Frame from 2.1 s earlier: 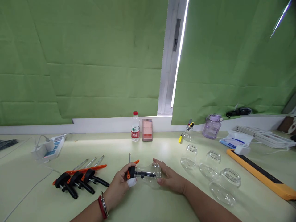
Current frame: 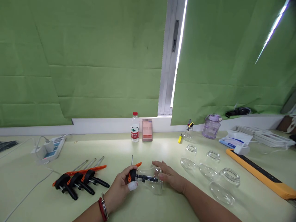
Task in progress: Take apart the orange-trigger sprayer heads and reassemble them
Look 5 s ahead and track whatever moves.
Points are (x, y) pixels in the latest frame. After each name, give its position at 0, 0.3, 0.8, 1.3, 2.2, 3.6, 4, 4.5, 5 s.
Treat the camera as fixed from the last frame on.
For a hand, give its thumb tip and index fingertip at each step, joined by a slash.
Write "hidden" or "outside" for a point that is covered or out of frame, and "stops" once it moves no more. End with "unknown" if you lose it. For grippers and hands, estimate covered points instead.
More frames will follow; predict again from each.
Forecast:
black sprayer head with orange trigger: (135, 175) (134, 174) (133, 173) (134, 173) (160, 147) (169, 136) stops
clear plastic spray bottle: (151, 179) (151, 176) (150, 174) (150, 174) (158, 160) (166, 150) stops
black sprayer head with orange trigger: (92, 176) (92, 176) (92, 176) (92, 176) (92, 176) (97, 177) (109, 174) (114, 173) (127, 170)
clear plastic spray bottle: (189, 158) (189, 158) (189, 158) (189, 158) (189, 158) (189, 158) (189, 158) (189, 157) (174, 160)
left hand: (138, 183)/(139, 169) (139, 182)/(139, 167) (137, 179)/(137, 166) (137, 180)/(137, 166) (138, 191)/(141, 169) (102, 172)/(103, 167) (109, 178)/(111, 175) (112, 181)/(117, 173) (128, 178)/(130, 165)
right hand: (157, 176)/(152, 167) (159, 175)/(153, 162) (157, 179)/(153, 163) (158, 181)/(153, 161) (157, 165)/(161, 153) (180, 149)/(189, 137) (181, 153)/(197, 144) (186, 162)/(190, 153) (175, 171)/(176, 156)

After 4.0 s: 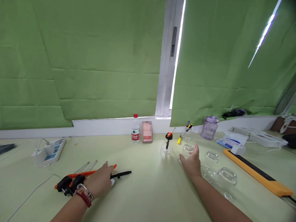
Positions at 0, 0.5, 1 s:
black sprayer head with orange trigger: (111, 175) (117, 174) (129, 171)
clear plastic spray bottle: (186, 155) (189, 157) (175, 160)
left hand: (111, 180)/(113, 176) (114, 182)/(119, 175) (130, 179)/(131, 166)
right hand: (181, 154)/(196, 144) (186, 162)/(189, 154) (175, 171)/(177, 157)

